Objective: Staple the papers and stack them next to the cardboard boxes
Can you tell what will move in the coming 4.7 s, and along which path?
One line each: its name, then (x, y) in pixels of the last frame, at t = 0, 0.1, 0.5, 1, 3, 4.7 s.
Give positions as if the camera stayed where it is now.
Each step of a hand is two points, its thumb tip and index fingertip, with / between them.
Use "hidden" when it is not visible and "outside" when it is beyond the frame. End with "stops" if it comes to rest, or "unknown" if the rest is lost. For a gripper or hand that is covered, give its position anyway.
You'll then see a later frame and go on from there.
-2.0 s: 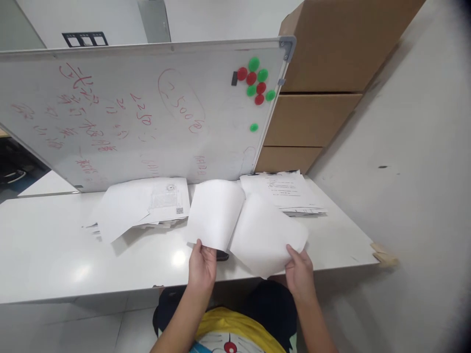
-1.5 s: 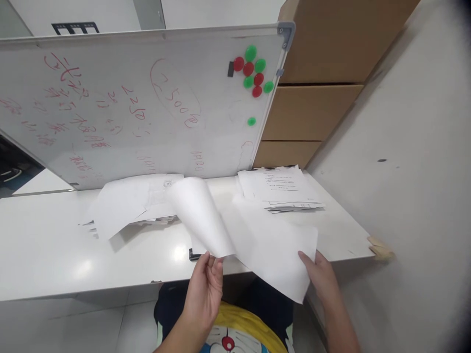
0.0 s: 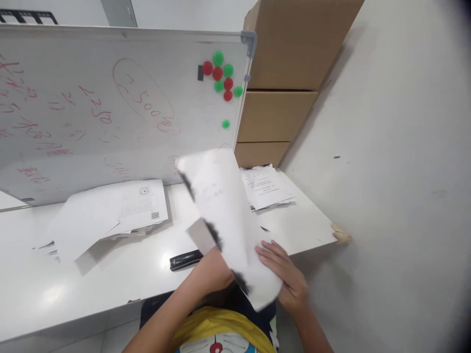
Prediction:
white sheets with black-smudged edge: (230, 224) (226, 223) (246, 251) (256, 263) hidden (251, 251)
right hand: (272, 268)/(260, 258) (266, 266)/(248, 258) (281, 290)/(260, 271) unknown

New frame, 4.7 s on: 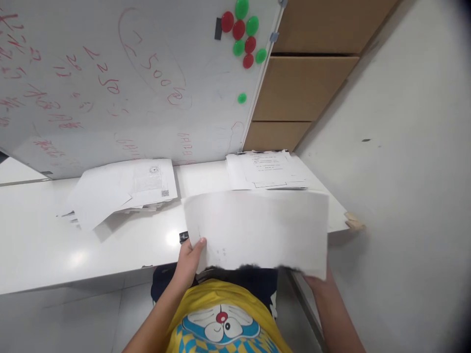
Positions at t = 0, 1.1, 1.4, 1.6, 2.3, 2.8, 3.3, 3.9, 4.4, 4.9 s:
black stapler: (184, 237) (204, 230) (206, 229) (205, 230) (202, 233) (198, 232) (197, 237) stops
white sheets with black-smudged edge: (258, 231) (269, 256) (269, 256) (267, 257) (279, 177) (262, 172) stops
printed sheets with seal and QR code: (143, 184) (143, 184) (143, 184) (143, 184) (143, 184) (143, 184) (147, 188) (196, 207) (178, 194) (144, 197)
left hand: (206, 240)/(208, 239) (207, 234)/(206, 224) (205, 236)/(210, 223) (202, 235)/(213, 225) (199, 237)/(207, 225) (186, 232)/(192, 217) (158, 209)/(168, 204) (175, 222)/(187, 212) (92, 221)/(90, 206) (96, 226)/(91, 209)
right hand: (312, 246)/(289, 235) (303, 263)/(304, 258) (304, 263)/(305, 260) (303, 262)/(302, 259) (306, 188)/(306, 185) (295, 181)/(305, 176) (295, 210)/(299, 205) (212, 209)/(212, 200) (199, 194)/(199, 191) (170, 194)/(169, 187)

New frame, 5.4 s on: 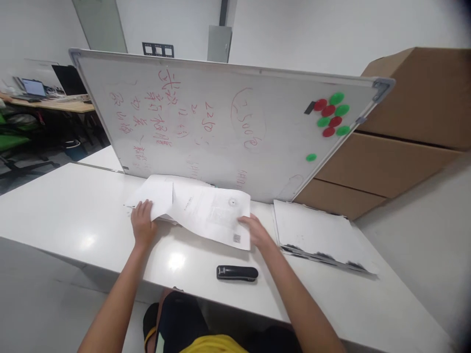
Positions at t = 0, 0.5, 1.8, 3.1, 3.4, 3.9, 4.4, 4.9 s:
black stapler: (237, 273) hidden (248, 266) (244, 262) (246, 259) (253, 264) (251, 264) (247, 261)
printed sheets with seal and QR code: (211, 214) (264, 290) (322, 321) (313, 336) (311, 322) (341, 250) (314, 224) (321, 225)
left hand: (152, 219)/(153, 204) (209, 234)/(216, 218) (250, 276)/(255, 261) (261, 269)/(267, 261) (257, 267)/(265, 258) (251, 259)/(258, 252) (243, 255)/(248, 254) (177, 216)/(181, 212)
right hand: (239, 220)/(240, 213) (312, 305)/(306, 293) outside/(390, 351) outside outside/(378, 342) (403, 268)/(400, 260) (371, 244)/(374, 237) (305, 243)/(303, 236)

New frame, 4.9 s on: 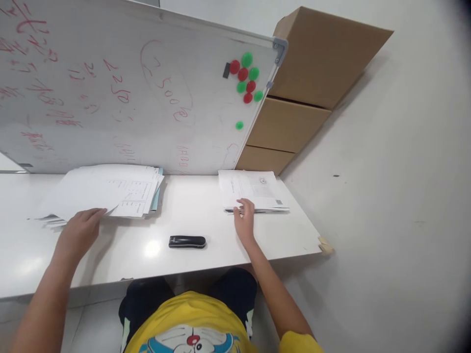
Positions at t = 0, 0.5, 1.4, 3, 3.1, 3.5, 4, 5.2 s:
small sheets with printed table: (94, 194) (161, 219) (230, 230) (236, 247) (252, 248) (253, 252) (264, 255) (238, 269)
right hand: (235, 208)/(235, 202) (173, 223)/(176, 215) (233, 220)/(235, 219) (285, 309)/(282, 261) unknown

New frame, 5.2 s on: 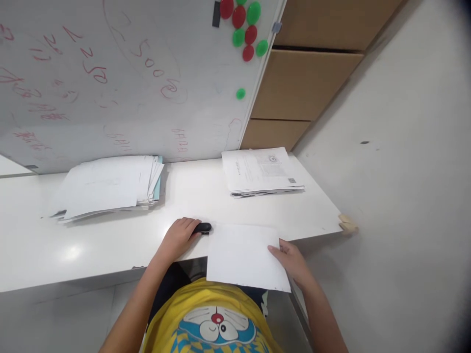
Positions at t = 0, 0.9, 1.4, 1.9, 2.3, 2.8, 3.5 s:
small sheets with printed table: (245, 256) (240, 254) (239, 248) (270, 179) (254, 177) stops
plain white sheets: hidden hidden hidden hidden (98, 192) (125, 221) (250, 212)
left hand: (199, 231)/(202, 222) (198, 231)/(208, 223) (192, 232)/(210, 221) (192, 232)/(202, 219) (142, 222)/(154, 208) (114, 238)/(129, 225) (112, 200)/(115, 192)
right hand: (268, 244)/(265, 242) (263, 245)/(258, 242) (260, 238)/(255, 235) (297, 174)/(296, 168) (290, 175)/(294, 162) (257, 231)/(255, 223) (266, 217)/(265, 211)

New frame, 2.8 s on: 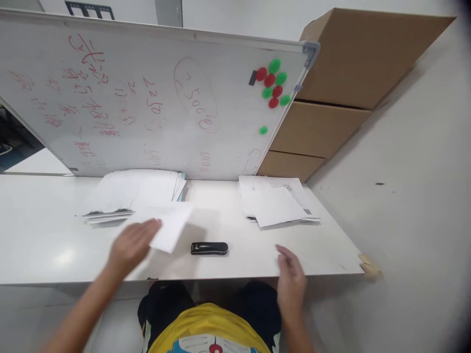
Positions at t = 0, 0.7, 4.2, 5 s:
plain white sheets: (162, 225) (270, 235) (293, 263) (298, 266)
left hand: (147, 238)/(163, 228) (143, 204)/(146, 197) (244, 250)/(234, 239) (257, 255)/(256, 253)
right hand: (279, 255)/(275, 247) (286, 243)/(283, 237) unknown

